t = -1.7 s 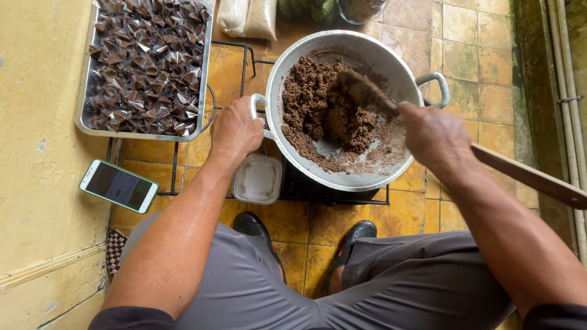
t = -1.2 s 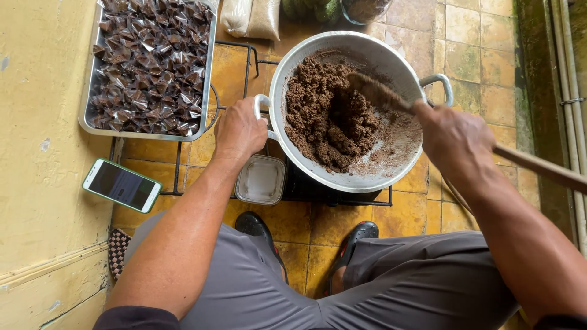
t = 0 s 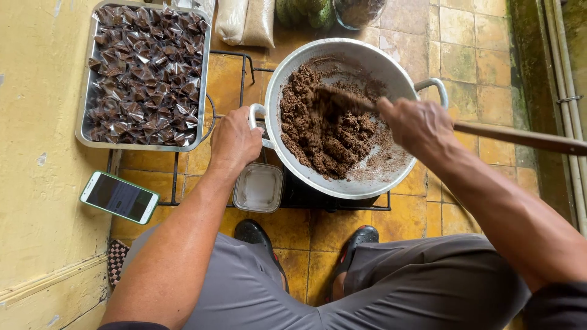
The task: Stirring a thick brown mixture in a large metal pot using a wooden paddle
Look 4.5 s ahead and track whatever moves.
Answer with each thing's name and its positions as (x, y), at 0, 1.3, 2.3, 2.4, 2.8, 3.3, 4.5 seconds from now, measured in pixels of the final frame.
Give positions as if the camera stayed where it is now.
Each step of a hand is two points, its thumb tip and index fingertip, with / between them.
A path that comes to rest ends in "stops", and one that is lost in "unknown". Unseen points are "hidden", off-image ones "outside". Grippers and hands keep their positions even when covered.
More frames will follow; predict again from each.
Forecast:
long wooden paddle: (457, 126) (446, 160) (430, 135) (436, 135) (484, 141) (437, 150) (483, 109)
left hand: (258, 132)/(261, 118) (260, 132)/(255, 124) (258, 133)/(255, 122) (257, 133)/(255, 123) (258, 134)/(254, 123) (253, 131)/(260, 120) (258, 135)/(255, 129)
right hand: (383, 109)/(395, 116) (380, 134)/(375, 143) (369, 104)/(365, 116) (376, 103)/(374, 116) (417, 105)/(415, 118) (376, 124)/(383, 130) (426, 91)/(424, 94)

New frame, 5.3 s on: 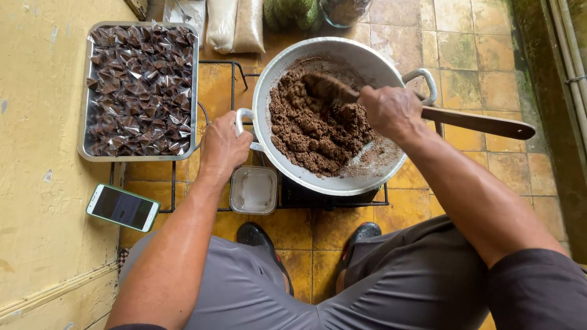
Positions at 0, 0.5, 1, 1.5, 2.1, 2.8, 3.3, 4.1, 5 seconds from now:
long wooden paddle: (427, 113) (496, 124) (495, 140) (462, 129) (516, 139) (470, 139) (446, 140) (483, 157) (453, 134)
right hand: (373, 96)/(375, 110) (427, 103)/(442, 124) (424, 116)/(426, 130) (410, 110)/(411, 116) (437, 114)/(457, 134) (401, 116)/(405, 132) (372, 129)/(380, 135) (398, 138)/(407, 138) (378, 122)/(389, 130)

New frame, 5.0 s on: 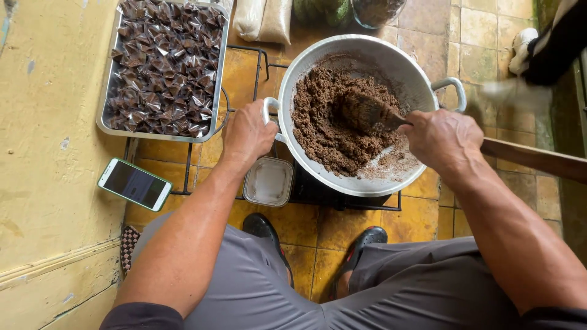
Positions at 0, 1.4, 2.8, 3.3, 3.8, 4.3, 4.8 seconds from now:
long wooden paddle: (484, 146) (479, 147) (501, 150) (486, 166) (528, 147) (467, 154) (464, 118)
right hand: (407, 125)/(417, 134) (401, 123)/(414, 129) (407, 127)/(426, 136) (401, 152)/(419, 156) (440, 111)/(466, 129) (394, 139)/(406, 144) (399, 100)/(410, 106)

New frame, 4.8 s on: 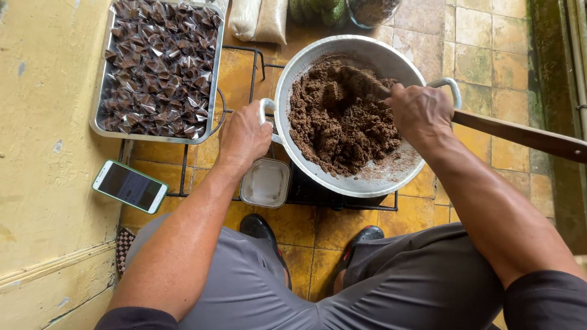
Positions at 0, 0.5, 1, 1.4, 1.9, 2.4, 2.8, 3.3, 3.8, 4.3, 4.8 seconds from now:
long wooden paddle: (460, 118) (497, 149) (500, 152) (473, 141) (461, 156) (474, 135) (468, 158) (460, 141) (473, 161) (477, 162) (485, 155)
right hand: (396, 101)/(407, 106) (406, 131)/(423, 141) (425, 123)/(443, 142) (396, 120)/(407, 129) (377, 140)/(392, 146) (396, 114)/(413, 121) (379, 137)/(395, 143) (382, 124)/(395, 128) (385, 137)/(400, 146) (386, 142)/(403, 155) (397, 139)/(412, 146)

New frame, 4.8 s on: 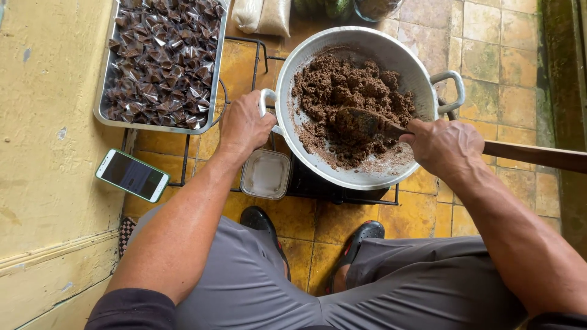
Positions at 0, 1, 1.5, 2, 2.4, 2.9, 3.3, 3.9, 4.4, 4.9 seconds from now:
long wooden paddle: (486, 148) (487, 158) (517, 141) (494, 151) (504, 152) (516, 156) (519, 156) (528, 153) (489, 149) (492, 155)
left hand: (265, 118)/(270, 107) (272, 117)/(266, 108) (288, 174)/(282, 180) (338, 216)/(329, 217) (337, 201)/(331, 203) (337, 199)/(333, 201) (338, 200)/(335, 202) (346, 204)/(339, 215) (358, 245)/(353, 244) (270, 108)/(253, 99)
right hand: (397, 132)/(412, 139) (404, 132)/(419, 137) (439, 118)/(463, 139) (421, 128)/(431, 131) (427, 127)/(435, 131) (433, 125)/(444, 133) (436, 124)/(445, 129) (438, 118)/(448, 119) (412, 126)/(423, 129) (404, 142)/(420, 151)

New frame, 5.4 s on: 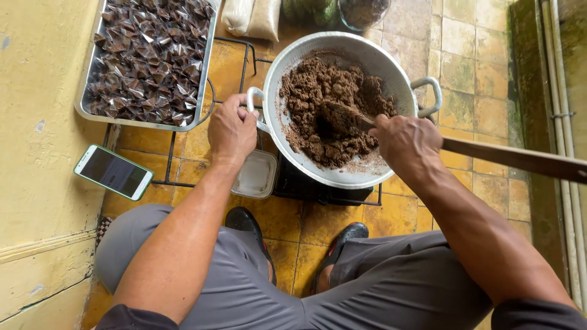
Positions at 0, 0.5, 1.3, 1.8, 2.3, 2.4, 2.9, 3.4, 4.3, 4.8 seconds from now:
long wooden paddle: (455, 145) (439, 130) (438, 122) (452, 117) (489, 124) (491, 121) (502, 131) (443, 121) (453, 130) (434, 133)
left hand: (255, 115)/(250, 102) (254, 113)/(252, 106) (254, 113)/(252, 105) (254, 113)/(252, 105) (253, 113)/(252, 106) (253, 113)/(252, 106) (256, 111)/(253, 107) (254, 112)/(257, 114) (254, 114)/(250, 103) (257, 118)/(248, 106)
right hand: (378, 130)/(393, 140) (372, 113)/(382, 120) (366, 114)/(377, 120) (391, 96)/(402, 104) (416, 99)/(428, 108) (422, 95)/(437, 105) (418, 108)/(443, 134) (373, 100)/(392, 115) (383, 111)/(398, 119) (364, 117)/(377, 125)

